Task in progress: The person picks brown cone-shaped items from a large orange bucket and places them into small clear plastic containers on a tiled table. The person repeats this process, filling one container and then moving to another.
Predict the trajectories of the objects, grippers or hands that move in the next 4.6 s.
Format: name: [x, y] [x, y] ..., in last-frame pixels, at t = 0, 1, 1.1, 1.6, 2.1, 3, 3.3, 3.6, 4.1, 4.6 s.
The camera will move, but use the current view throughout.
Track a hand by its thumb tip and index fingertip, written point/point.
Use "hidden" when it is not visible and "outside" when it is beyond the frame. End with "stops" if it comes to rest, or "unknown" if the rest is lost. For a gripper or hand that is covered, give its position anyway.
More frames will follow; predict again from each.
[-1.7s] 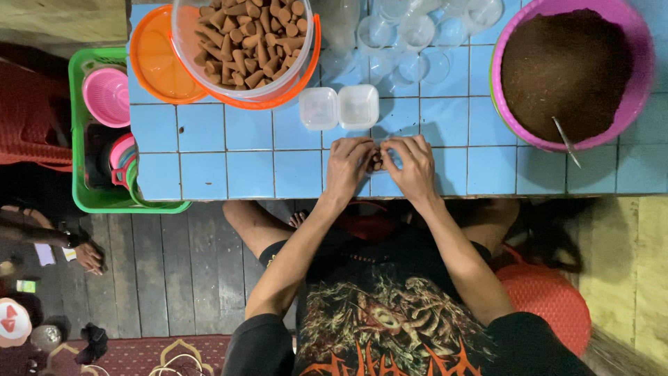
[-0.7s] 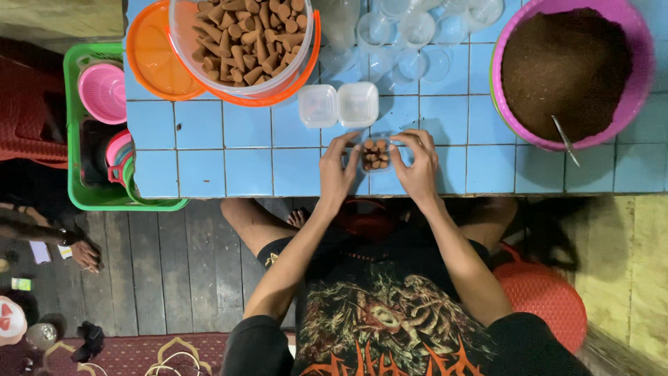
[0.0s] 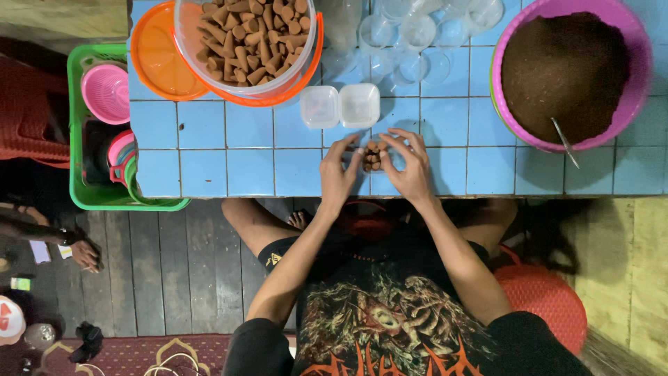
brown incense cone: hidden hidden hidden [272, 22] [338, 42] [383, 151] stops
brown incense cone: hidden hidden hidden hidden hidden [352, 126] [362, 146] [360, 149] [356, 151] [365, 150]
left hand: [360, 149]/[360, 134] [204, 54]/[199, 52] [202, 49]/[198, 42] [234, 35]/[240, 25] [253, 40]/[253, 30] [359, 129]/[356, 115] [368, 149]/[365, 143] [365, 153]/[361, 137] [367, 156]/[359, 137] [371, 158]/[365, 135]
right hand: [383, 150]/[379, 135] [258, 46]/[284, 45] [256, 45]/[286, 49] [275, 10]/[274, 15] [340, 31]/[328, 32] [385, 156]/[392, 151] [385, 158]/[386, 155] [382, 159]/[384, 158] [378, 160]/[380, 158] [380, 163]/[374, 160]

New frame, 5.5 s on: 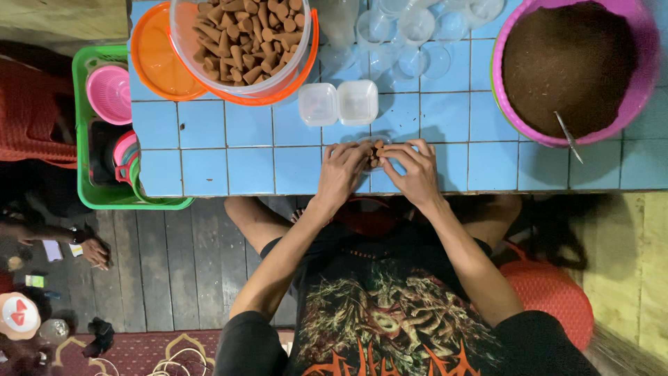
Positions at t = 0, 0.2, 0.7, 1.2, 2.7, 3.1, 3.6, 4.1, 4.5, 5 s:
brown incense cone: hidden hidden hidden hidden hidden hidden hidden hidden [268, 25] [336, 58]
left hand: [367, 158]/[371, 150] [367, 158]/[370, 151] [359, 156]/[357, 140] [361, 157]/[363, 144] [358, 153]/[356, 134] [300, 142]/[310, 131] [205, 66]/[207, 61] outside outside unknown
right hand: [382, 156]/[382, 156] [383, 155]/[382, 155] [379, 154]/[381, 153] [378, 156]/[380, 157] [382, 147]/[387, 142] [382, 120]/[384, 116] [276, 35]/[275, 28] [272, 37]/[279, 28] [277, 19]/[275, 18] [340, 59]/[330, 58]

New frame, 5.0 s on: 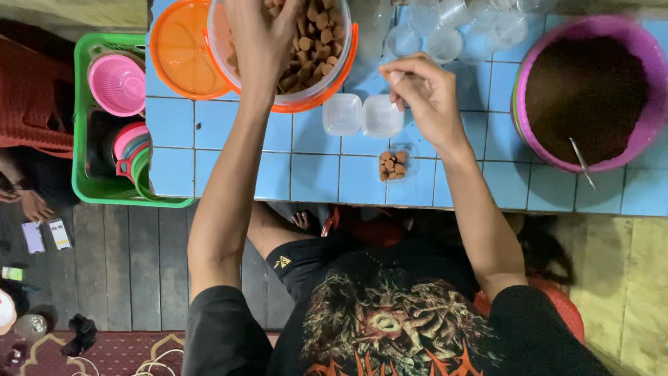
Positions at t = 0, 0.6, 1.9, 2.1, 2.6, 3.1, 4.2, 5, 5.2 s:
brown incense cone: [387, 73] [409, 164] [405, 165] [406, 164] [404, 167] [407, 166] hidden hidden hidden
brown incense cone: hidden [381, 116] [380, 163] [383, 164] [381, 165] [382, 165] hidden hidden hidden
right hand: [392, 75]/[381, 71] [407, 169]/[412, 156] [406, 175]/[408, 163] [404, 173]/[408, 165] [405, 173]/[406, 168] [403, 176]/[405, 177] [400, 176]/[397, 171] [418, 166]/[423, 152] [407, 175]/[416, 155]

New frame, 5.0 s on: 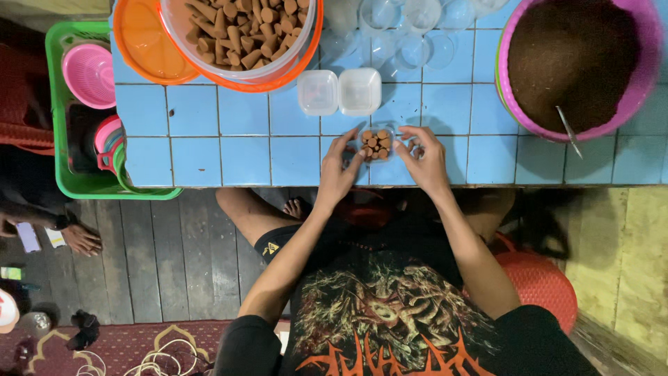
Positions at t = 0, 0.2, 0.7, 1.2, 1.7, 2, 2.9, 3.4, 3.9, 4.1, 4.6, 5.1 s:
clear square plastic lid: hidden hidden hidden hidden hidden hidden [314, 93] [316, 93] [315, 92] [313, 93] [344, 131] [373, 139]
left hand: [364, 151]/[357, 128] [366, 150]/[358, 129] [371, 152]/[360, 132] [367, 151]/[358, 134] [367, 152]/[357, 131] [338, 137]/[329, 124] [299, 101]/[296, 101] [299, 100]/[296, 98] [294, 102]/[290, 97] [291, 106]/[289, 103] [323, 135]/[322, 130] [352, 140]/[352, 136]
right hand: [395, 144]/[399, 129] [385, 154]/[394, 132] [384, 155]/[391, 135] [385, 159]/[394, 135] [388, 158]/[394, 134] [397, 130]/[397, 121] [346, 109]/[355, 88] [344, 107]/[361, 82] [352, 106]/[359, 98] [352, 111]/[356, 105] [367, 129]/[364, 120] [402, 149]/[400, 126]

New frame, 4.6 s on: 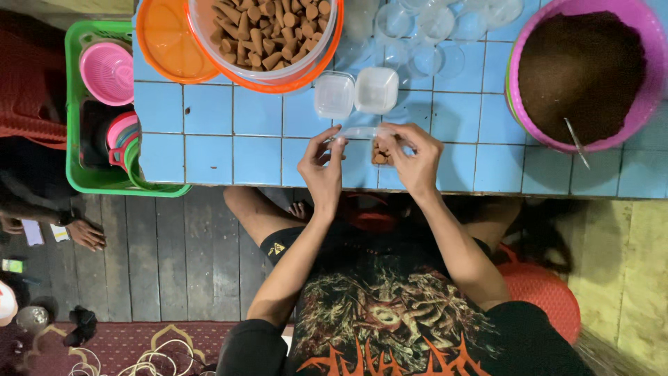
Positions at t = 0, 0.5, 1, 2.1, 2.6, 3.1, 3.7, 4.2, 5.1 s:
small clear plastic container: [384, 151] [384, 151] [384, 151] [387, 150] [387, 151] [385, 149] [385, 151] [364, 149] [253, 119]
clear square plastic lid: [360, 133] [386, 142] [391, 146] [388, 147] [388, 147] [386, 146] [386, 149] [364, 147] [252, 117]
left hand: [339, 136]/[339, 131] [367, 142]/[366, 139] [372, 141]/[372, 143] [369, 150]/[379, 133] [372, 151]/[375, 130] [383, 170]/[378, 128] [382, 168]/[379, 127] [361, 164]/[350, 130] [248, 135]/[228, 111]
right hand: [383, 132]/[380, 123] [415, 152]/[415, 130] [411, 145]/[413, 137] [408, 147]/[404, 131] [408, 149]/[405, 130] [392, 170]/[398, 128] [391, 170]/[395, 130] [369, 174]/[381, 128] [256, 139]/[262, 96]

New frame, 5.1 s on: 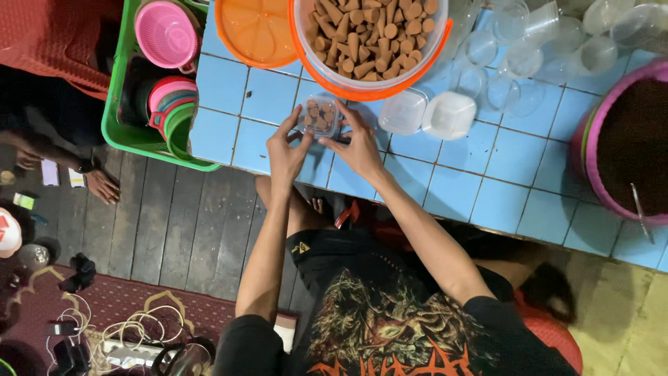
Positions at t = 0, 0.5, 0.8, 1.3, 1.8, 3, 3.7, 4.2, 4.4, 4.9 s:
small clear plastic container: hidden hidden [458, 113] [458, 111] [461, 108] [463, 106] [452, 171] stops
left hand: [313, 133]/[300, 105] [314, 133]/[296, 113] [393, 134]/[392, 123] [441, 119]/[435, 110] [446, 117]/[440, 107] [451, 117]/[447, 106] [436, 181]/[431, 171] [435, 181]/[426, 167] [426, 173]/[416, 159] [390, 92]/[386, 88]
right hand: [321, 139]/[337, 98] [350, 144]/[357, 122] [439, 137]/[442, 132] [466, 119]/[479, 114] [478, 116]/[484, 119] [490, 123]/[492, 117] [471, 186]/[475, 180] [470, 185]/[482, 178] [487, 170]/[497, 166] [449, 55]/[450, 46]

